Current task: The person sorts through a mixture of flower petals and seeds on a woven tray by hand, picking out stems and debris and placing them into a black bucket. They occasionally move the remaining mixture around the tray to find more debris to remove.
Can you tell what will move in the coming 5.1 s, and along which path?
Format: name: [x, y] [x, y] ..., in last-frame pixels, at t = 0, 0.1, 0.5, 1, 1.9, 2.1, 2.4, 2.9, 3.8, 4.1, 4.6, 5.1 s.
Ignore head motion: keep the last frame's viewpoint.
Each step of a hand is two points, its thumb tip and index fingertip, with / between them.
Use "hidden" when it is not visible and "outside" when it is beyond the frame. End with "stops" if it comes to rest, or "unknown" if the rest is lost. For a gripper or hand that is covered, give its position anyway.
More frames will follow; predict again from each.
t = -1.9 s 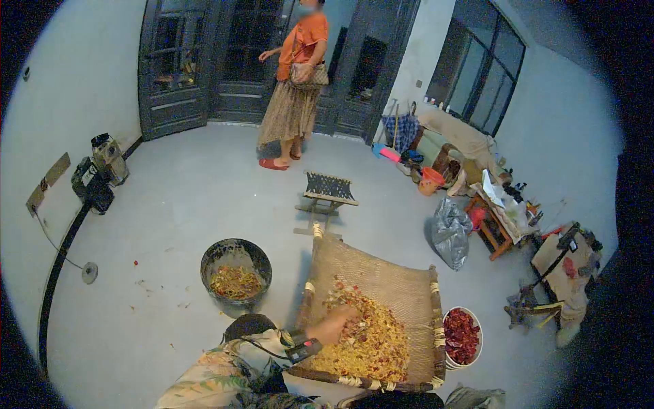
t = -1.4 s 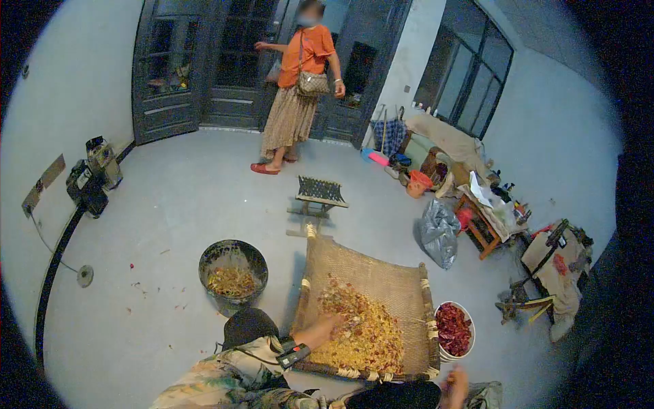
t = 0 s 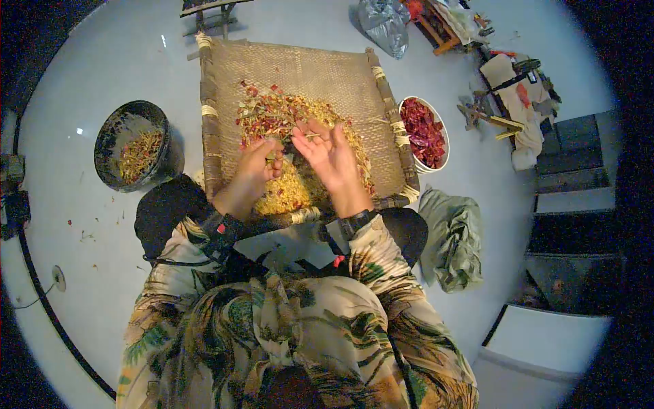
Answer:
left hand: [272, 139]/[277, 145] [272, 140]/[279, 148] [270, 143]/[279, 151] [268, 140]/[273, 148] [272, 137]/[279, 145] [271, 138]/[279, 146] [273, 138]/[279, 147] [259, 127]/[280, 133] [111, 126]/[122, 130] [140, 101]/[153, 104] [267, 129]/[275, 133] [278, 137]/[288, 150]
right hand: [340, 124]/[309, 123] [340, 125]/[308, 125] [309, 136]/[299, 135] [294, 123]/[299, 117] [289, 127]/[294, 121] [300, 124]/[298, 125] [309, 116]/[304, 117] [286, 133]/[284, 138] [320, 151]/[317, 155] [296, 139]/[293, 129] [313, 145]/[318, 152] [313, 145]/[314, 150]

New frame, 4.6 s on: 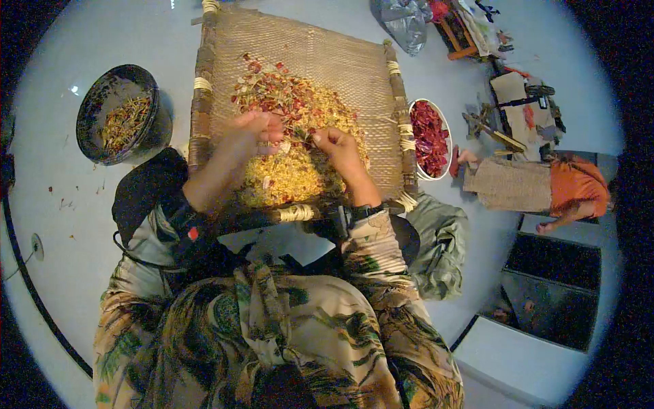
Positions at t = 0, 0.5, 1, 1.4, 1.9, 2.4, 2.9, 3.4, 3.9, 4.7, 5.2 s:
bunch of thin dried stems: hidden hidden hidden hidden hidden [266, 136] [254, 128] [257, 127] [261, 129] [271, 138] [256, 127]
left hand: [267, 117]/[275, 122] [278, 125]/[286, 140] [238, 98]/[247, 107] [232, 91]/[242, 100] [234, 93]/[244, 100] [258, 105]/[277, 118] [252, 103]/[265, 114] [255, 104]/[265, 114] [259, 107]/[268, 118] [269, 109]/[280, 125] [251, 105]/[262, 114]
right hand: [315, 138]/[319, 147] [316, 140]/[316, 145] [295, 132]/[301, 128] [294, 124]/[303, 120] [295, 120]/[297, 118] [296, 113]/[296, 115] [309, 140]/[316, 136] [314, 132]/[320, 133] [316, 126]/[317, 130] [300, 125]/[301, 125] [294, 120]/[304, 121]

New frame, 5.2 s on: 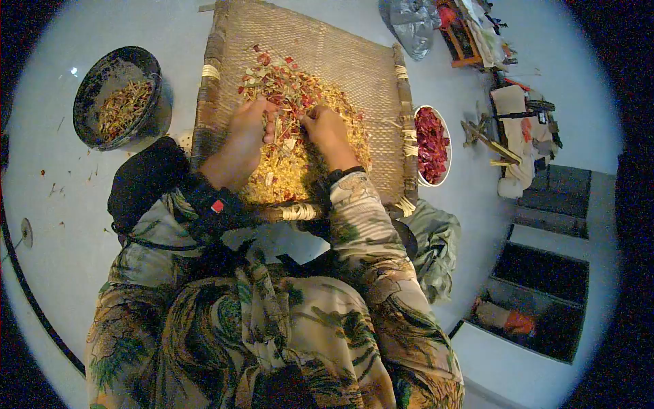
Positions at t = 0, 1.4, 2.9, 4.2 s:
bunch of thin dried stems: [267, 122] [252, 110] [221, 92] hidden
left hand: [263, 98]/[273, 109] [249, 88]/[257, 98] [219, 60]/[230, 69] [237, 113]/[251, 121]
right hand: [303, 117]/[312, 118] [304, 121]/[312, 118] [275, 162]/[279, 150] [272, 169]/[282, 161]

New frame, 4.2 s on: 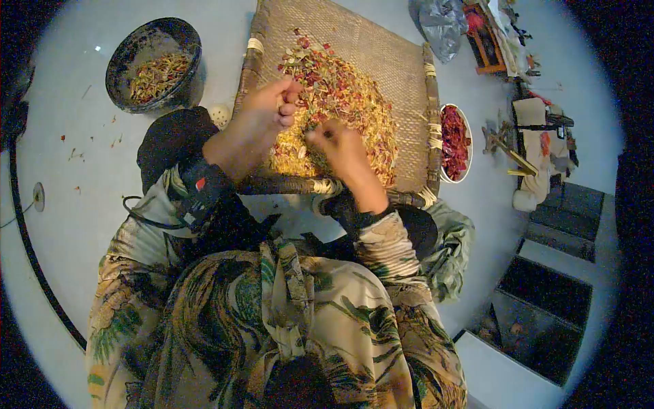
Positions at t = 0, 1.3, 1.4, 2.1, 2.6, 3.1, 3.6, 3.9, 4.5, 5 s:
bunch of pale husks and stems: hidden hidden hidden [289, 99] [283, 95] [294, 108] [303, 108] [288, 98] stops
left hand: [285, 79]/[298, 88] [286, 78]/[292, 88] [289, 79]/[295, 88] [289, 77]/[299, 91] [285, 76]/[290, 85] [297, 93]/[301, 99] [296, 84]/[307, 101] [286, 76]/[294, 91] stops
right hand: [311, 138]/[320, 132] [329, 109]/[327, 110] [334, 108]/[331, 109] [321, 89]/[325, 90] [325, 104]/[325, 110] [335, 105]/[338, 113] [323, 98]/[325, 107] [336, 83]/[344, 85] [342, 95]/[344, 93] [337, 87]/[341, 88]

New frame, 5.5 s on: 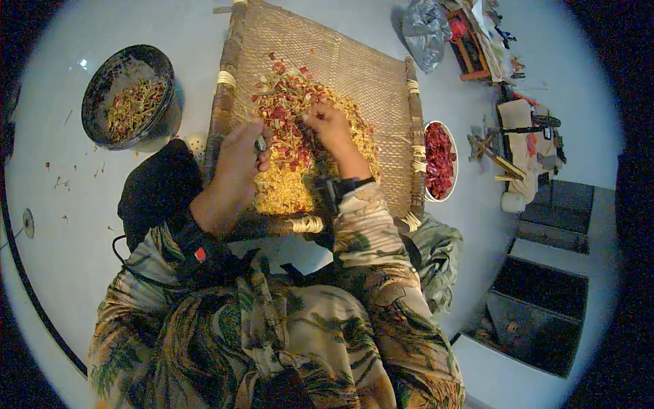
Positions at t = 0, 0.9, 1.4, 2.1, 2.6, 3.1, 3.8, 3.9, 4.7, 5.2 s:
bunch of pale husks and stems: [260, 145] [280, 150] [276, 152] hidden hidden hidden hidden hidden hidden hidden
left hand: [261, 125]/[266, 134] [265, 114]/[286, 134] [260, 116]/[286, 129] [107, 65]/[125, 67] [200, 51]/[224, 45] [221, 66]/[236, 66] [269, 93]/[279, 100] [270, 91]/[281, 100] [233, 76]/[243, 80] [228, 71]/[241, 76]
right hand: [304, 118]/[308, 120] [293, 141]/[289, 140] [290, 162]/[282, 140] [335, 155]/[331, 148] [292, 106]/[298, 107] [296, 103]/[297, 105] [310, 97]/[302, 102] [305, 90]/[300, 94] [312, 92]/[312, 96] [298, 94]/[304, 87]

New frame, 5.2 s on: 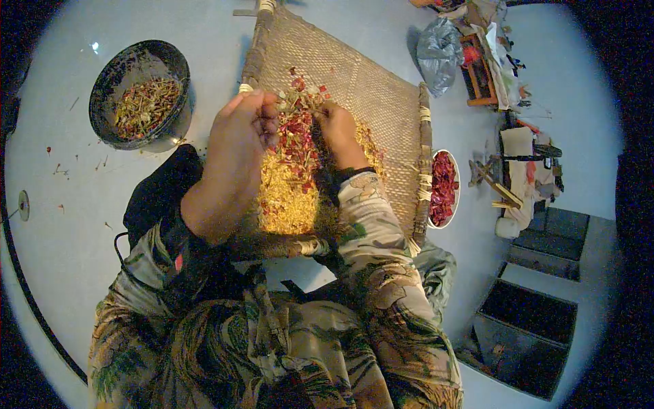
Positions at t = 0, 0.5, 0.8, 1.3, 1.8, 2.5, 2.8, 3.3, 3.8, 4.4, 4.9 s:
handful of dried stems and leaves: hidden hidden hidden hidden [285, 128] [296, 132] [271, 124] [266, 129] [267, 135] stops
left hand: [260, 93]/[272, 100] [256, 91]/[266, 102] [253, 91]/[265, 95] [257, 92]/[263, 99] [279, 100]/[289, 108] [289, 97]/[316, 110] [271, 94]/[282, 104] [267, 96]/[280, 102] [272, 100]/[284, 107] stops
right hand: [317, 115]/[323, 108] [300, 110]/[308, 102] [288, 113]/[295, 89] [305, 101]/[304, 102] [332, 109]/[327, 108] [372, 124]/[363, 117] [351, 126]/[349, 126] [323, 120]/[330, 118] [325, 108]/[332, 104] [333, 122]/[339, 122] [336, 123]/[338, 123]

